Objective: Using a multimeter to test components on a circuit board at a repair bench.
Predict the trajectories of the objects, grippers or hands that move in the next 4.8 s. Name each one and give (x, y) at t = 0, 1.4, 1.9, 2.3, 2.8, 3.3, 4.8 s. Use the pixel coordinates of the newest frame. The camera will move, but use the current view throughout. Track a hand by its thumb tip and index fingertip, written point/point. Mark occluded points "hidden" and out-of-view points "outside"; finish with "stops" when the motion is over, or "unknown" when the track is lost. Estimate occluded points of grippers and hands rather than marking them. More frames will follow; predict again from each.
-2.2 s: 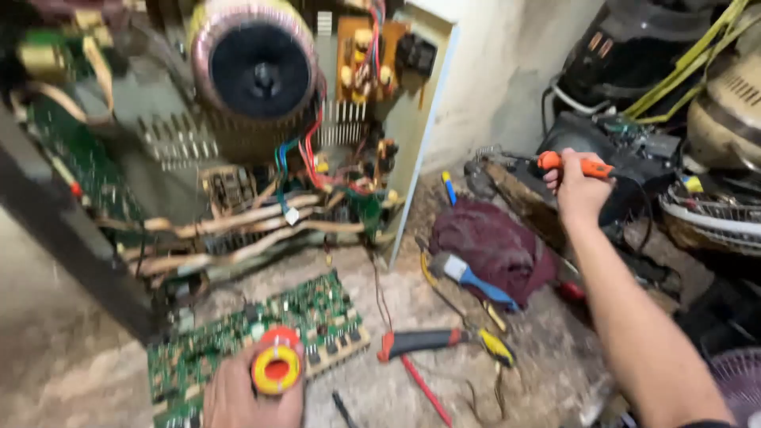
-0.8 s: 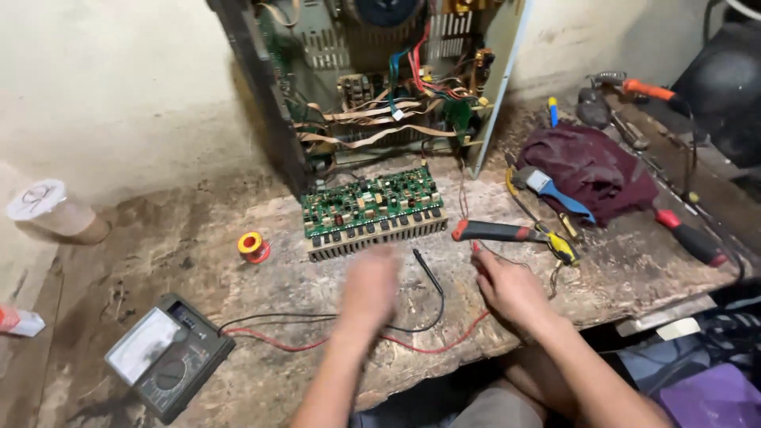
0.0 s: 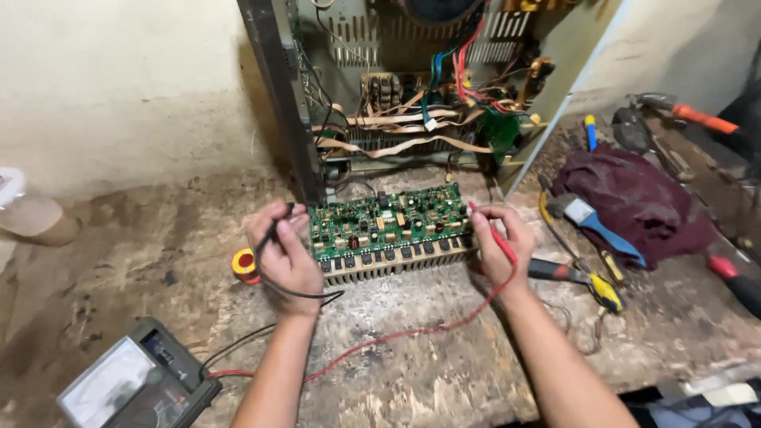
red multimeter probe: (499, 240) (479, 272) (476, 270) (475, 270) (474, 271) (468, 274) (472, 269)
black multimeter probe: (272, 228) (329, 246) stops
left hand: (279, 226)/(282, 211) (337, 235)/(340, 217) stops
right hand: (477, 216)/(477, 210) (452, 249)/(451, 248) (450, 246)/(448, 245) (449, 249)/(448, 249) (447, 249)/(445, 247) (442, 253)/(444, 252) (449, 245)/(449, 245)

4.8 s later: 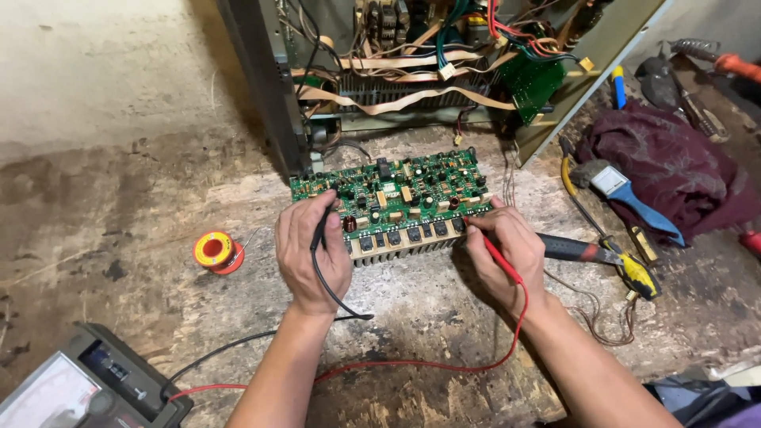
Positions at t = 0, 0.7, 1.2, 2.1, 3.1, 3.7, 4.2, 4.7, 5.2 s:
red multimeter probe: (498, 257) (500, 257) (501, 258) (497, 260) (542, 230) (532, 236) (529, 237) (517, 245) (520, 248)
right hand: (468, 226)/(468, 226) (469, 227)/(468, 225) (470, 228)/(467, 227) (463, 231)/(462, 229) (502, 209)/(500, 204) (490, 214)/(485, 213) (487, 216)/(483, 219) stops

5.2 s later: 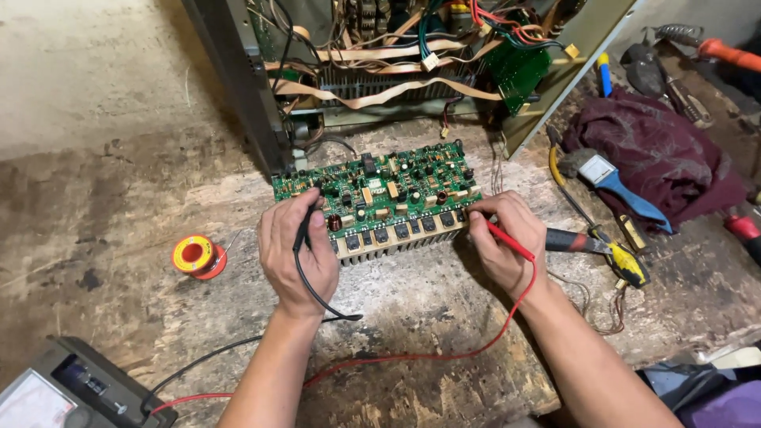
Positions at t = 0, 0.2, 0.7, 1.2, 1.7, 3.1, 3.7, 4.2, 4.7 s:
red multimeter probe: (508, 240) (506, 239) (504, 239) (498, 238) (514, 241) (508, 242) (498, 240) (492, 241) (493, 245)

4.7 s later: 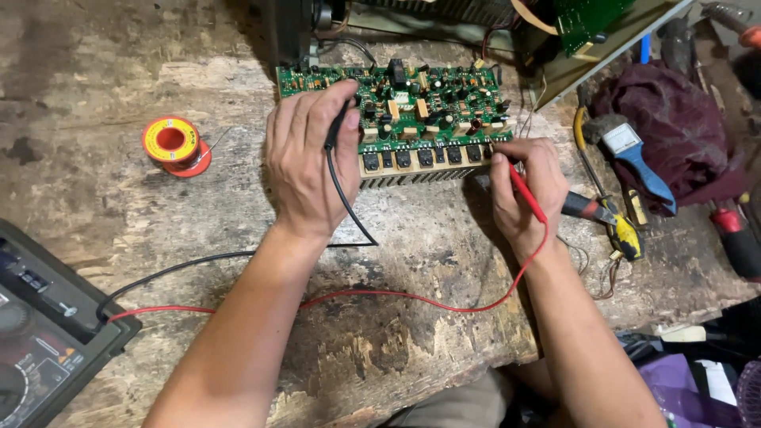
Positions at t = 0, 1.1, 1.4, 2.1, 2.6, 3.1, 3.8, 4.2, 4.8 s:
red multimeter probe: (526, 193) (568, 185) (548, 182) (551, 186) (550, 186) (550, 186) (543, 189) (548, 183) (550, 181)
right hand: (501, 154)/(500, 155) (540, 140)/(530, 144) (514, 145)/(510, 144) (519, 147)/(514, 148) (521, 145)/(515, 149) (518, 149)/(514, 152) (509, 151)/(506, 151) (514, 146)/(508, 144) (507, 148)/(503, 145)

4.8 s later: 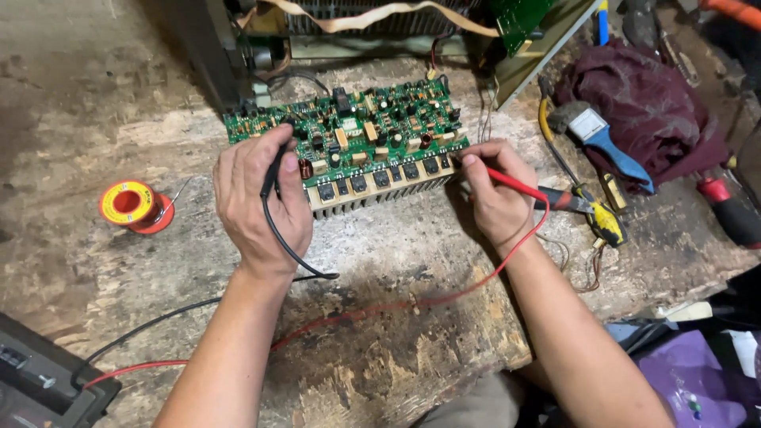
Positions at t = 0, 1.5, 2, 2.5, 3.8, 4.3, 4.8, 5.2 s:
red multimeter probe: (514, 183) (507, 185) (505, 177) (527, 171) (516, 100) (511, 107) (538, 160) (495, 186)
black multimeter probe: (272, 171) (274, 171) (276, 170) (276, 170) (228, 139) (231, 142) (284, 176) (378, 240)
left hand: (287, 158)/(290, 129) (292, 159)/(291, 128) (289, 161)/(291, 129) (291, 161)/(292, 129) (237, 138)/(248, 114) (238, 140)/(252, 116) (302, 157)/(297, 145) (412, 213)/(415, 195)
right hand: (466, 155)/(462, 153) (469, 152)/(465, 150) (471, 144)/(470, 149) (480, 140)/(475, 142) (475, 113)/(469, 123) (469, 124)/(471, 134) (481, 144)/(476, 135) (437, 199)/(434, 184)

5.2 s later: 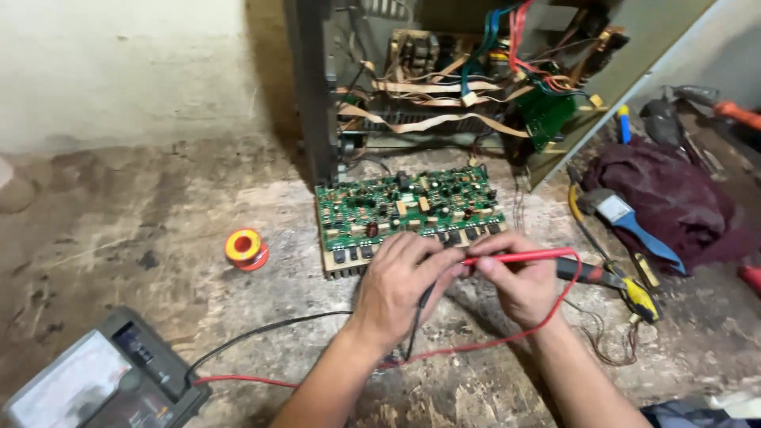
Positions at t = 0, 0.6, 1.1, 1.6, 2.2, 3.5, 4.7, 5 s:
red multimeter probe: (526, 256) (539, 235) (548, 232) (539, 242) (513, 257) (532, 260) (516, 274) (511, 278)
black multimeter probe: (428, 291) (321, 224) (321, 219) (323, 219) (324, 220) (326, 219) (436, 258) (436, 262)
left hand: (456, 271)/(459, 257) (327, 202)/(335, 194) (325, 201)/(333, 193) (328, 203)/(335, 195) (328, 202)/(336, 195) (330, 203)/(337, 195) (452, 257)/(450, 238) (453, 263)/(452, 249)
right hand: (477, 262)/(474, 251) (502, 218)/(503, 215) (505, 217)/(502, 218) (495, 224)/(494, 221) (475, 236)/(472, 226) (500, 235)/(497, 247) (488, 259)/(488, 253) (482, 256)/(483, 253)

